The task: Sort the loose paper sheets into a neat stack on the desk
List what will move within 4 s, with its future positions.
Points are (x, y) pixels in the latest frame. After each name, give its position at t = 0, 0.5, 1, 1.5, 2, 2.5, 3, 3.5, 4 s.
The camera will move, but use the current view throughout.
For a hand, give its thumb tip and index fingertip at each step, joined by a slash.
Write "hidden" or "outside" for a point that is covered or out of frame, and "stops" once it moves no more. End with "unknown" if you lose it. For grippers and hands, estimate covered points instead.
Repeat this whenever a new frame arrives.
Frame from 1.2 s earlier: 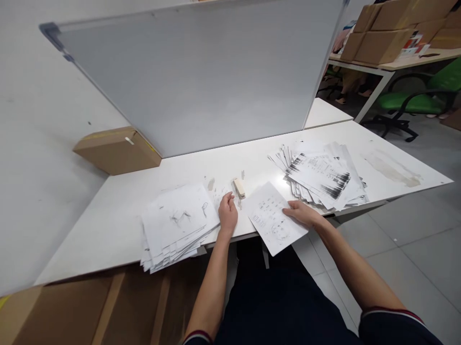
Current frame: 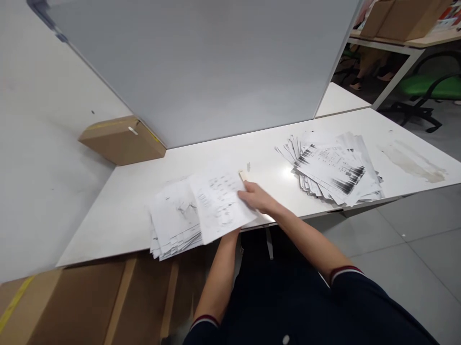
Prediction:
white paper sheets with small diagrams: (220, 201) (188, 208) stops
white paper sheets with handwriting and smudges: (333, 167) (333, 167) (333, 163) (290, 161) (275, 199) (269, 204) (263, 191) (264, 183) (267, 192)

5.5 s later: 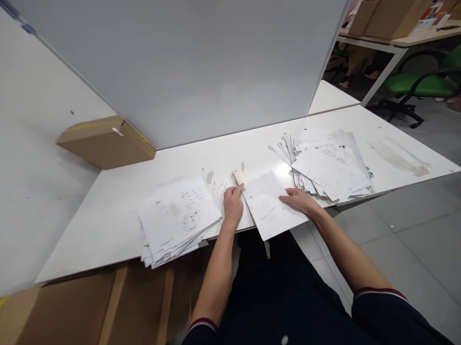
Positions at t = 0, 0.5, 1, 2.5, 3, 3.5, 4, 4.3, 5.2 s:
white paper sheets with handwriting and smudges: (273, 204) (227, 197) (179, 212) stops
printed paper sheets with a blank back: hidden hidden hidden (262, 205) (262, 205) (271, 201) (261, 200) (261, 201) (247, 182)
right hand: (278, 199)/(279, 200) (243, 187)/(243, 188) (226, 193)/(228, 191) (303, 165)/(310, 158) (313, 160)/(311, 162) (290, 170)/(286, 174) (275, 177)/(275, 179) (271, 180)/(273, 176) (274, 182)/(269, 180)

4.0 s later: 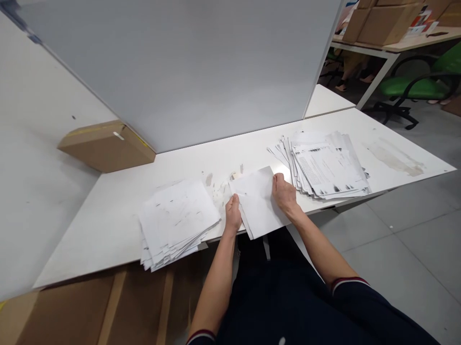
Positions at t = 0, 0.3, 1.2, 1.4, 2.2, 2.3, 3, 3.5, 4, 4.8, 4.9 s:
printed paper sheets with a blank back: (260, 201) (260, 203) (246, 183) (263, 186) (271, 211) (272, 209) (270, 204) (231, 199) (181, 212) stops
left hand: (236, 195)/(243, 192) (236, 195)/(242, 194) (234, 194)/(234, 194) (241, 197)/(228, 184) (232, 196)/(233, 191) (233, 197)/(233, 190) (235, 198)/(242, 186) unknown
right hand: (273, 178)/(273, 180) (270, 181)/(271, 177) (272, 183)/(267, 181) (282, 180)/(278, 184) (278, 199)/(279, 202) (278, 201)/(279, 203) (276, 197)/(277, 199) (247, 182)/(246, 184) (220, 192)/(221, 189) (318, 182)/(315, 182) (320, 180)/(315, 179)

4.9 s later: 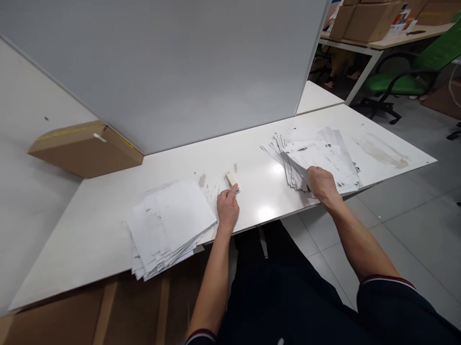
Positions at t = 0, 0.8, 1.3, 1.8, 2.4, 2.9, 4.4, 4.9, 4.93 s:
printed paper sheets with black edge marks: (317, 161) (258, 201) (256, 205) (256, 206) (275, 184) (255, 203) (251, 194) stops
left hand: (232, 199)/(236, 185) (242, 197)/(245, 189) (244, 198)/(244, 192) (244, 199)/(245, 193) (239, 196)/(243, 193) (236, 194)/(242, 192) (241, 203)/(231, 191) (238, 202)/(239, 200) (237, 202)/(238, 200)
right hand: (314, 177)/(310, 176) (285, 198)/(282, 204) (296, 172)/(300, 171) (294, 169)/(299, 169) (323, 161)/(317, 165) (271, 183)/(269, 186) (280, 184)/(272, 189) (272, 191)/(273, 195) (272, 191)/(274, 195)

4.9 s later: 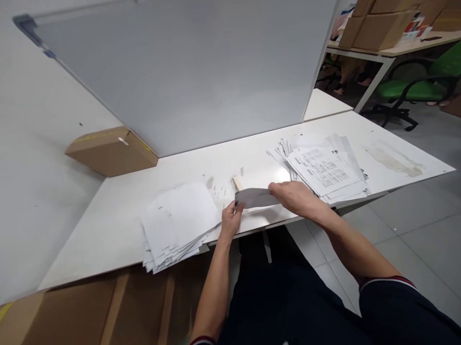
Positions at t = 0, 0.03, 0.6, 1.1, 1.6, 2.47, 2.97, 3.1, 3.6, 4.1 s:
printed paper sheets with black edge marks: (257, 197) (258, 197) (275, 216) (272, 211) (272, 208) (233, 202) (182, 214) stops
white paper sheets with faint text: (323, 169) (323, 169) (323, 169) (323, 169) (323, 169) (323, 169) (323, 169) (323, 169) (320, 164) (265, 197)
left hand: (242, 203)/(244, 201) (241, 202)/(242, 201) (237, 200)/(237, 194) (235, 199)/(236, 190) (234, 199)/(236, 187) unknown
right hand: (276, 192)/(276, 196) (276, 192)/(278, 196) (282, 205)/(284, 209) (279, 202)/(279, 206) (278, 200)/(279, 204) (244, 190)/(245, 193) (230, 188)/(235, 191) (279, 171)/(280, 172) (308, 170)/(310, 174) (287, 194)/(286, 204)

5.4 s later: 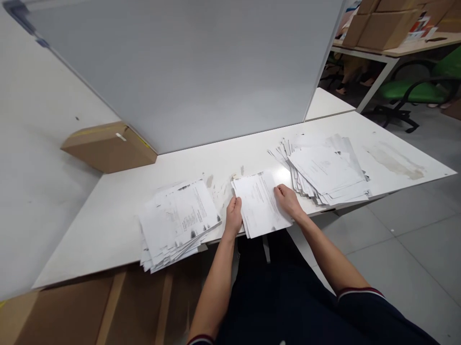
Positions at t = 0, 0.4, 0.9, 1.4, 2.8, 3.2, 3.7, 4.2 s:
white paper sheets with faint text: (262, 203) (256, 200) (265, 200) (258, 197) (256, 187) (270, 195) (277, 215) (273, 213)
right hand: (275, 187)/(276, 195) (272, 194)/(273, 189) (276, 189)/(278, 194) (265, 188)/(266, 188) (272, 189)/(268, 188) (282, 191)/(279, 192) (284, 208)/(285, 211) (281, 204)/(281, 208)

